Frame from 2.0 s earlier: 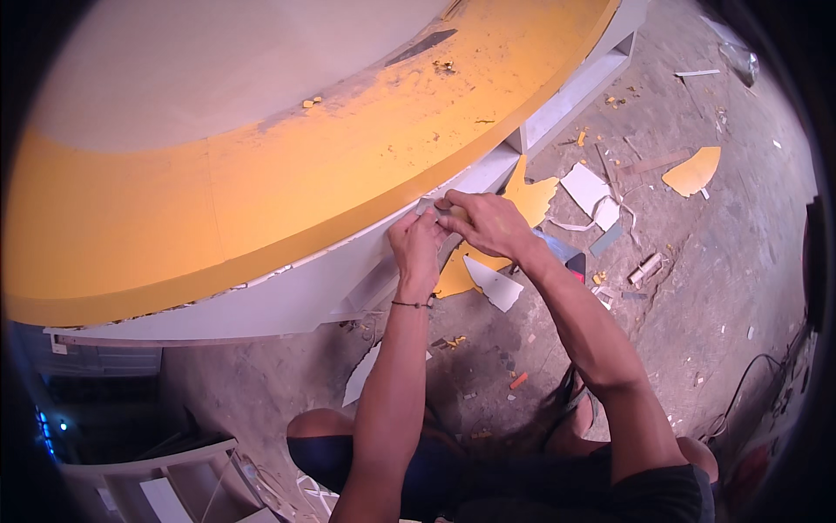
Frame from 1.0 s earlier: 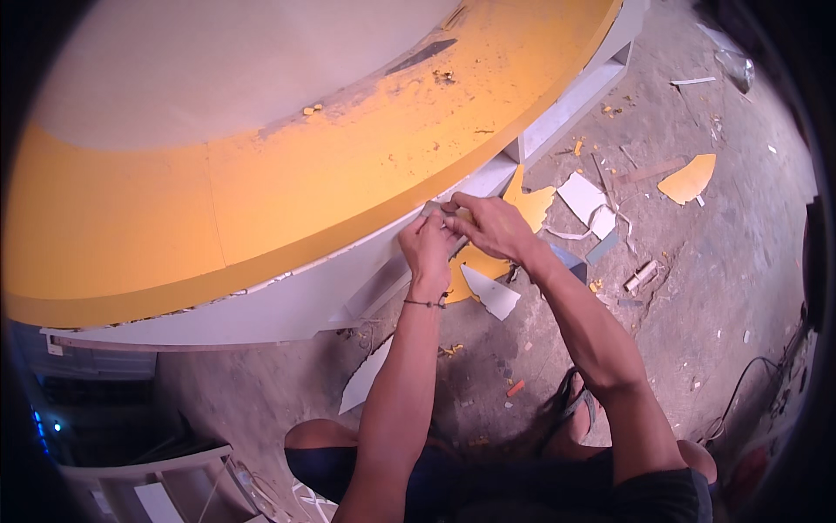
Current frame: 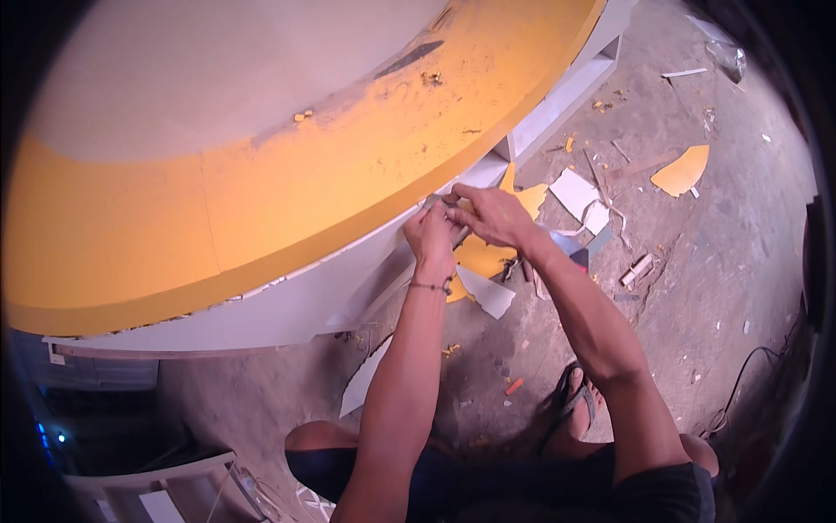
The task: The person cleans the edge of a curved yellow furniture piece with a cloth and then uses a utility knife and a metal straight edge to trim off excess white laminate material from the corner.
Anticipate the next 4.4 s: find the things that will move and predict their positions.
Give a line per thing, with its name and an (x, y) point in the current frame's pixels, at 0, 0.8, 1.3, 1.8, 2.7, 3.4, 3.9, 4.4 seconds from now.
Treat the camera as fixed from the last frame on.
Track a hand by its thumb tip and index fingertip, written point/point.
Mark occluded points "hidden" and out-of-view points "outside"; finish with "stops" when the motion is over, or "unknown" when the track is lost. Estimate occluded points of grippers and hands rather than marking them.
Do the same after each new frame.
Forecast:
long flat metal blade with red handle: (441, 204) (451, 199) (455, 200) (454, 195) (456, 190) (461, 186) (459, 186) (454, 180)
left hand: (439, 200)/(448, 197) (445, 198)/(454, 195) (450, 194)/(461, 194) (449, 187)/(461, 187) (456, 183)/(465, 182) (456, 184)/(460, 178) (452, 184)/(455, 178) (445, 178)/(448, 171)
right hand: (450, 212)/(454, 199) (456, 209)/(460, 194) (459, 208)/(462, 194) (461, 203)/(464, 190) (468, 198)/(471, 184) (471, 196)/(472, 184) (467, 198)/(467, 186) (461, 192)/(462, 180)

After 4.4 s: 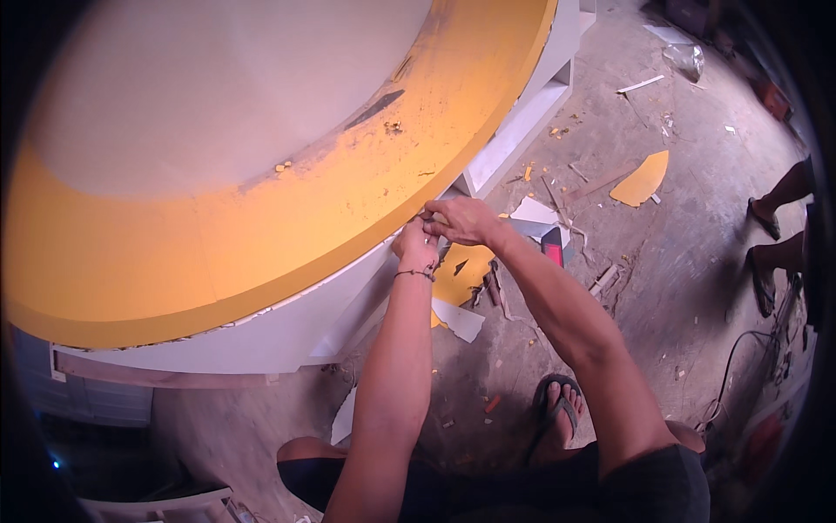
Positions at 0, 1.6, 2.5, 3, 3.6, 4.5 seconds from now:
long flat metal blade with red handle: (425, 218) (560, 243) (543, 238) (439, 250) (225, 349) (165, 389)
left hand: (417, 217)/(420, 211) (425, 267)/(403, 232) (379, 302)/(366, 256) (293, 364)/(284, 318) (189, 342)/(171, 350) (174, 358)/(171, 348)
right hand: (430, 228)/(430, 218) (553, 238)/(551, 227) (547, 235)/(542, 228) (445, 249)/(437, 244) (238, 367)/(235, 346) (171, 408)/(175, 384)

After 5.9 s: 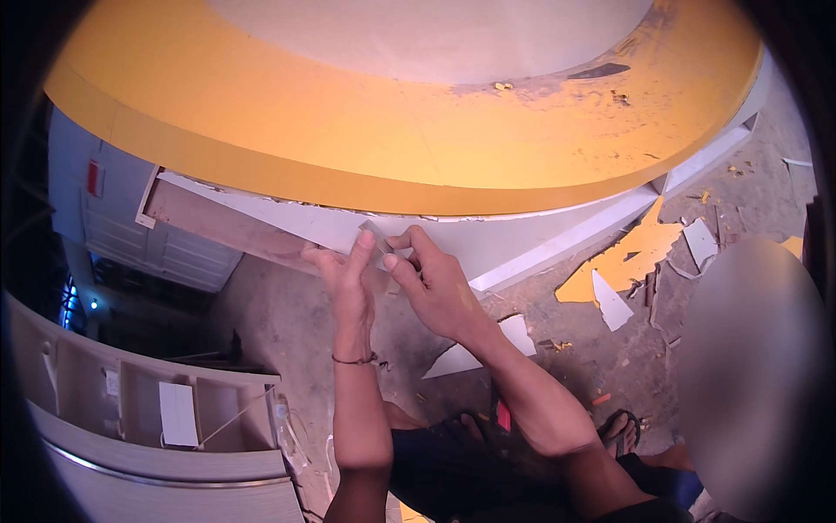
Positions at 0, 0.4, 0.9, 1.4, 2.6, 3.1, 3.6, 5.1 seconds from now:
long flat metal blade with red handle: (380, 246) (381, 237) (381, 232) (388, 234) (404, 234) (403, 229) (412, 231) (410, 226)
left hand: (356, 230)/(327, 220) (381, 243)/(333, 223) (377, 235)/(333, 221) (388, 236)/(337, 226) (403, 233)/(338, 220) (403, 231)/(335, 220) (415, 234)/(345, 221) (412, 234)/(342, 221)
right hand: (391, 258)/(397, 246) (392, 258)/(401, 247) (395, 248)/(404, 236) (403, 251)/(412, 241) (420, 250)/(430, 240) (419, 249)/(434, 240) (429, 248)/(443, 235) (426, 246)/(438, 232)

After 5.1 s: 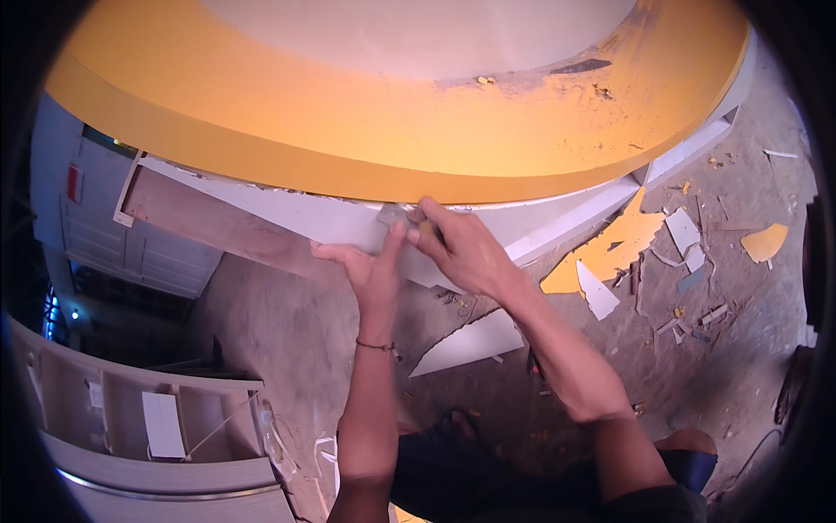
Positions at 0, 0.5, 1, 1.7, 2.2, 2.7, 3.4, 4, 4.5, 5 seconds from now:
long flat metal blade with red handle: (397, 218) (394, 220) (416, 225) (412, 221) (416, 225) (426, 226) (431, 221) (441, 223) (442, 221) (447, 219)
left hand: (400, 227)/(327, 216) (397, 227)/(329, 212) (419, 228)/(346, 225) (411, 227)/(357, 221) (418, 225)/(352, 225) (430, 227)/(358, 225) (433, 221)/(351, 229) (444, 226)/(355, 240) (446, 223)/(355, 244) (449, 221)/(352, 249)
right hand: (415, 238)/(427, 223) (412, 237)/(421, 225) (431, 244)/(441, 227) (428, 236)/(438, 220) (433, 241)/(443, 227) (443, 242)/(454, 230) (445, 239)/(455, 225) (457, 240)/(468, 229) (457, 237)/(470, 224) (460, 233)/(472, 218)

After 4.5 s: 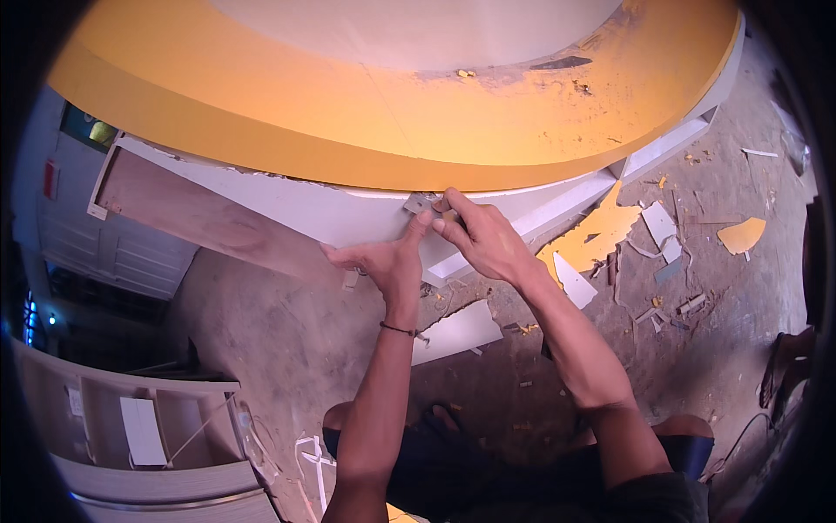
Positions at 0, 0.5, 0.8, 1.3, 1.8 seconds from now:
long flat metal blade with red handle: (422, 208) (427, 206) (436, 210) stops

